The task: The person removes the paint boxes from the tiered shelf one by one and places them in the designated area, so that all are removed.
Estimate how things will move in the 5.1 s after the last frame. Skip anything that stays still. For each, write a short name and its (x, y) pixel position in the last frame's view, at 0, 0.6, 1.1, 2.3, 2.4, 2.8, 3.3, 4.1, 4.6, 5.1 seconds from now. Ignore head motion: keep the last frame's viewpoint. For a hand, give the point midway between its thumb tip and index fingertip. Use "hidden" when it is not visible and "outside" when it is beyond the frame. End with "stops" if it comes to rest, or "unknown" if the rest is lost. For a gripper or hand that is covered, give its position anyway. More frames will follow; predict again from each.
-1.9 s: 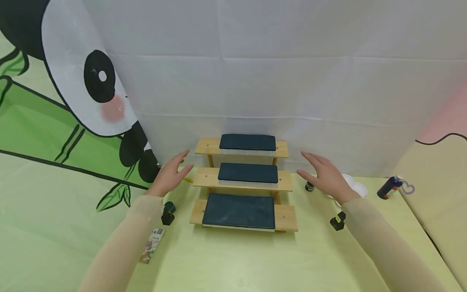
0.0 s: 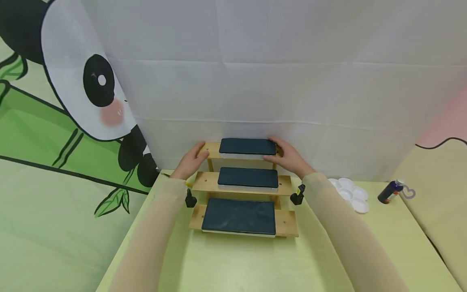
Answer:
narrow dark blue paint box: (248, 147) (248, 147) (248, 148) (254, 149) (256, 149) (259, 149) (261, 154) (267, 152) (273, 152) (282, 155)
right hand: (260, 147) (259, 147) (259, 147) (264, 149) (265, 149) (269, 151) (272, 156) (279, 152) (284, 154) (295, 157)

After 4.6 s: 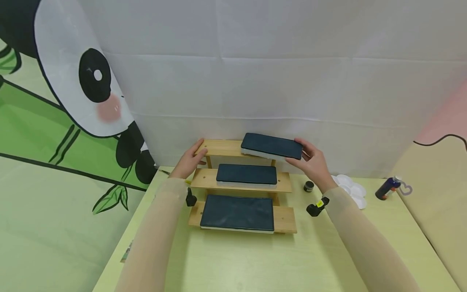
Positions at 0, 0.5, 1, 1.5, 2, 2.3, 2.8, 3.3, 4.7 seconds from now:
narrow dark blue paint box: (272, 147) (282, 149) (294, 153) (306, 157) (324, 168) (329, 177) (328, 196) (327, 208) (327, 217)
right hand: (284, 148) (294, 151) (307, 157) (319, 162) (338, 175) (343, 184) (340, 202) (341, 212) (332, 226)

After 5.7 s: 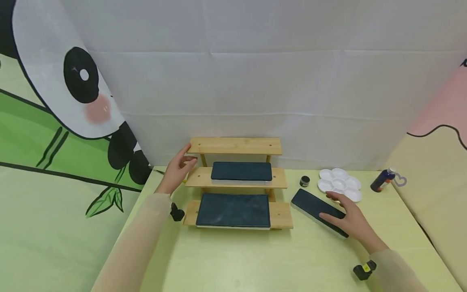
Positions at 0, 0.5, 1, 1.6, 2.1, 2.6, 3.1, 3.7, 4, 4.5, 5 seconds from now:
narrow dark blue paint box: (242, 172) (242, 172) (242, 172) (242, 172) (242, 172) (241, 172) (242, 172) (243, 172) (243, 173) (247, 172) (254, 171)
left hand: (187, 151) (183, 161) (190, 171) stops
right hand: (316, 203) (289, 187) (274, 174) (260, 170) (251, 171) (251, 172) (251, 173) (252, 173) (253, 174) (257, 173) (264, 173)

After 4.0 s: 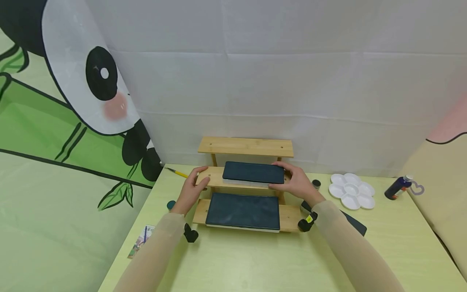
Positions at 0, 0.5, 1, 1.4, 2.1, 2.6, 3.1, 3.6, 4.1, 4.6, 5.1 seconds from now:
narrow dark blue paint box: (253, 174) (257, 173) (263, 172) (275, 173) (305, 175) (333, 191) (362, 208) (388, 224) (405, 240) (408, 242) (407, 248)
right hand: (263, 175) (267, 174) (274, 175) (285, 176) (316, 181) (345, 197) (375, 215) (400, 232) (421, 247) (423, 248) (422, 254)

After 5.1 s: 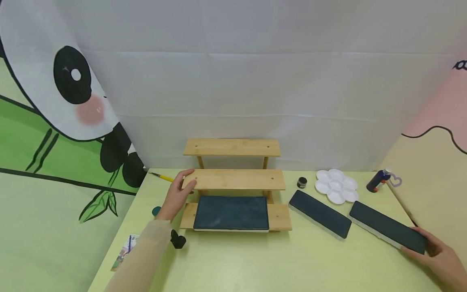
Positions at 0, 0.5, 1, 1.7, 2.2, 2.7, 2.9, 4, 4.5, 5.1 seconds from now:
left hand: (190, 175) (189, 175) (188, 175) (177, 184) (183, 200) (187, 206) (187, 206) stops
right hand: (398, 232) (396, 232) (394, 236) (389, 225) (350, 213) (297, 211) (280, 211) (254, 214) stops

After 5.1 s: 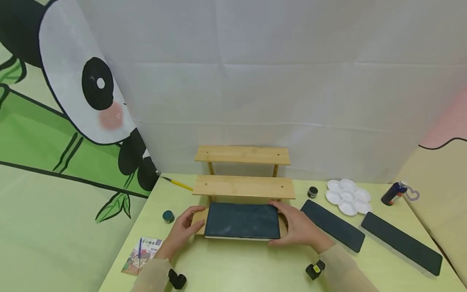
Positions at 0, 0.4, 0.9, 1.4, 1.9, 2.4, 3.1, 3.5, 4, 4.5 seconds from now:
wide dark blue paint box: (242, 221) (244, 222) (246, 221) (250, 221) (258, 227) (265, 241) (267, 262) (267, 269) stops
right hand: (261, 221) (262, 222) (264, 221) (269, 222) (279, 229) (287, 242) (289, 261) (287, 265) stops

